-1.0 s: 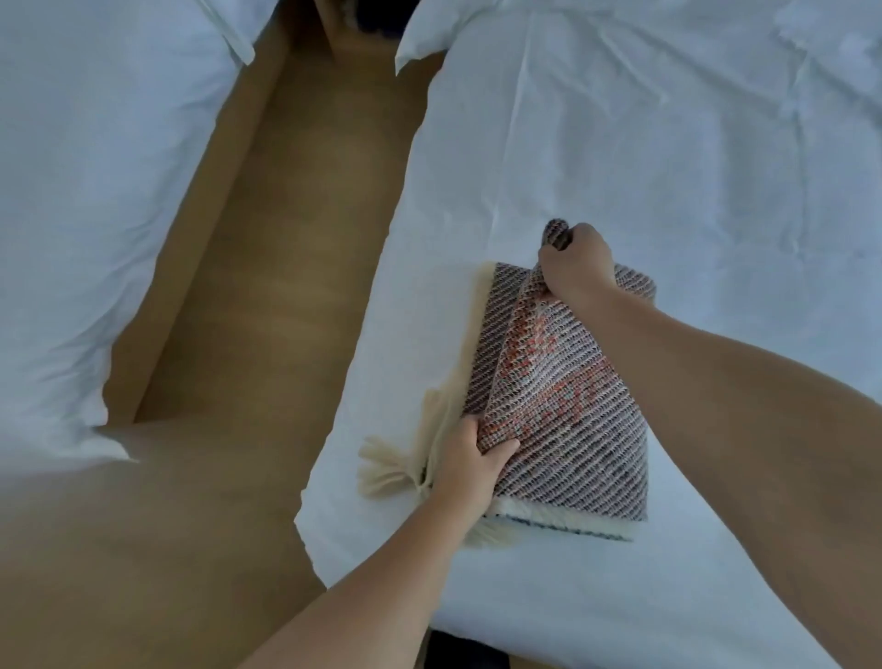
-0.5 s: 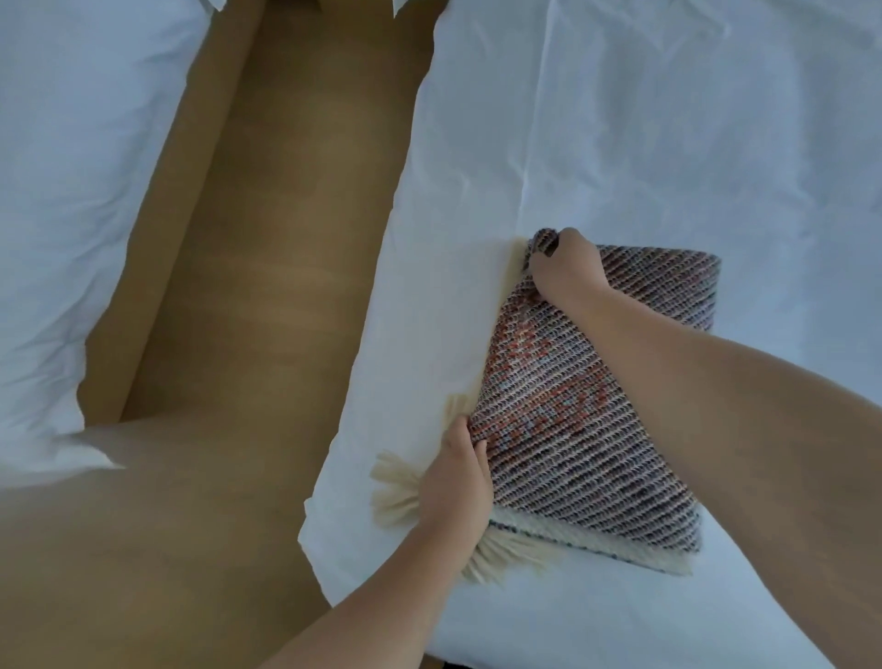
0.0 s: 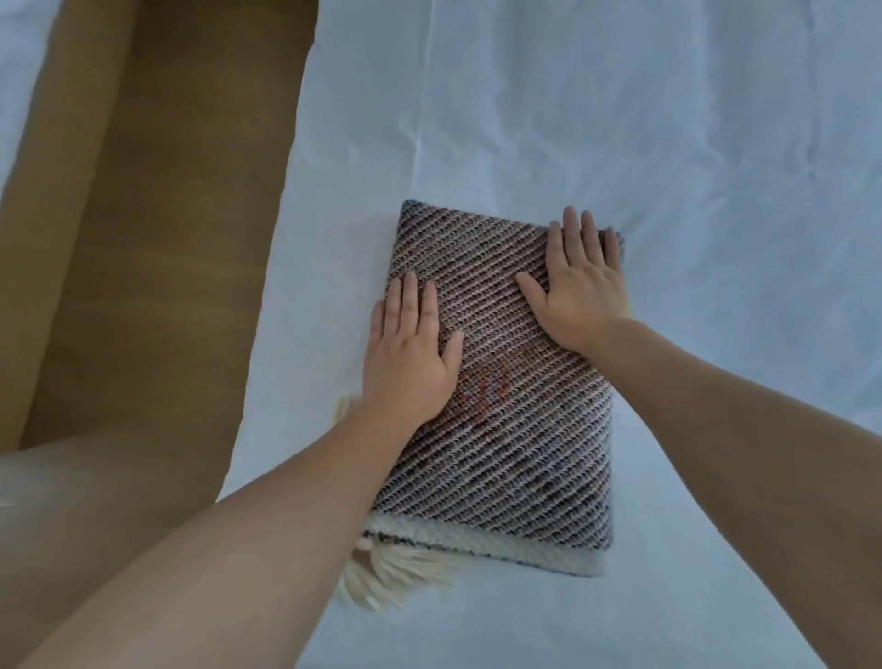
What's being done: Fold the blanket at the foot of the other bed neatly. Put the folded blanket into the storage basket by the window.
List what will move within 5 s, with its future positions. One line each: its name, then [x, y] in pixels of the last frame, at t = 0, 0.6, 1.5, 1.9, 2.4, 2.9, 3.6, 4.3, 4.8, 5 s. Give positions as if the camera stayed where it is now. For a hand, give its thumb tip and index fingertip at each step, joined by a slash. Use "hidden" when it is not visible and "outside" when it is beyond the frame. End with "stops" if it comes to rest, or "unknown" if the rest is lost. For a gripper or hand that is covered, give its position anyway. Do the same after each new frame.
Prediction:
woven patterned blanket with tassels: [496, 383] [486, 380] [494, 387] [705, 456] hidden hidden hidden hidden hidden hidden
left hand: [455, 327]/[424, 278] [470, 305]/[434, 256] [435, 356]/[418, 340] [638, 369]/[585, 300] unknown
right hand: [524, 269]/[561, 220] [508, 384]/[556, 340] [563, 365]/[581, 357] outside unknown

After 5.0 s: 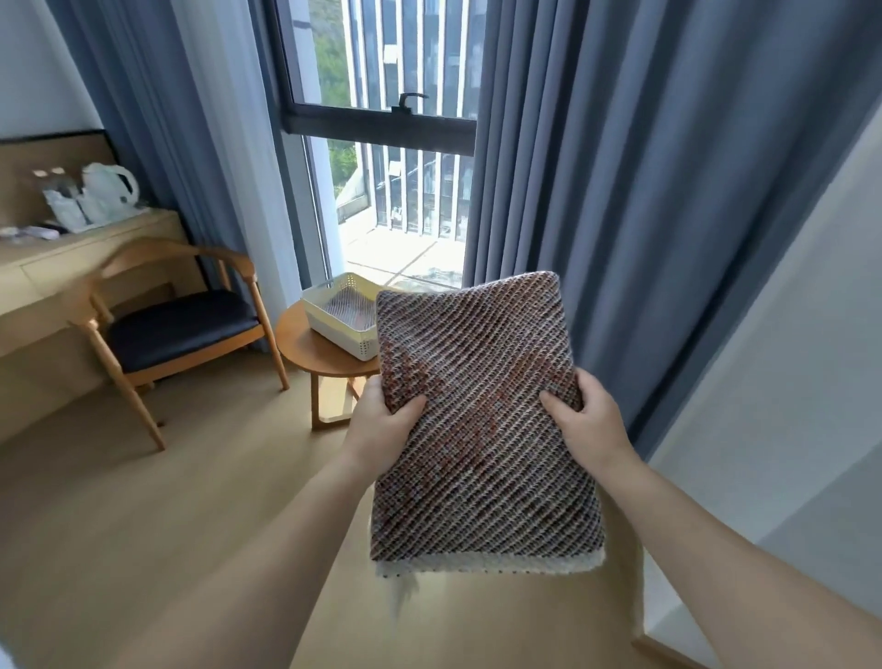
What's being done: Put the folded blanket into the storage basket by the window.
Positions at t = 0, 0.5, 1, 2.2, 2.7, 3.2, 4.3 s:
woven patterned blanket with tassels: [482, 425] [445, 324] [443, 258] [360, 278] [360, 301] [359, 304] [354, 298]
left hand: [427, 398]/[410, 379] [404, 308]/[392, 298] [412, 246]/[399, 241] [335, 282]/[325, 286] [333, 304]/[326, 309] [333, 292]/[314, 288] [368, 310]/[349, 304]
right hand: [544, 393]/[550, 371] [484, 302]/[486, 286] [468, 238]/[466, 230] [370, 258]/[368, 254] [367, 283]/[365, 282] [341, 283]/[339, 275] [376, 304]/[374, 295]

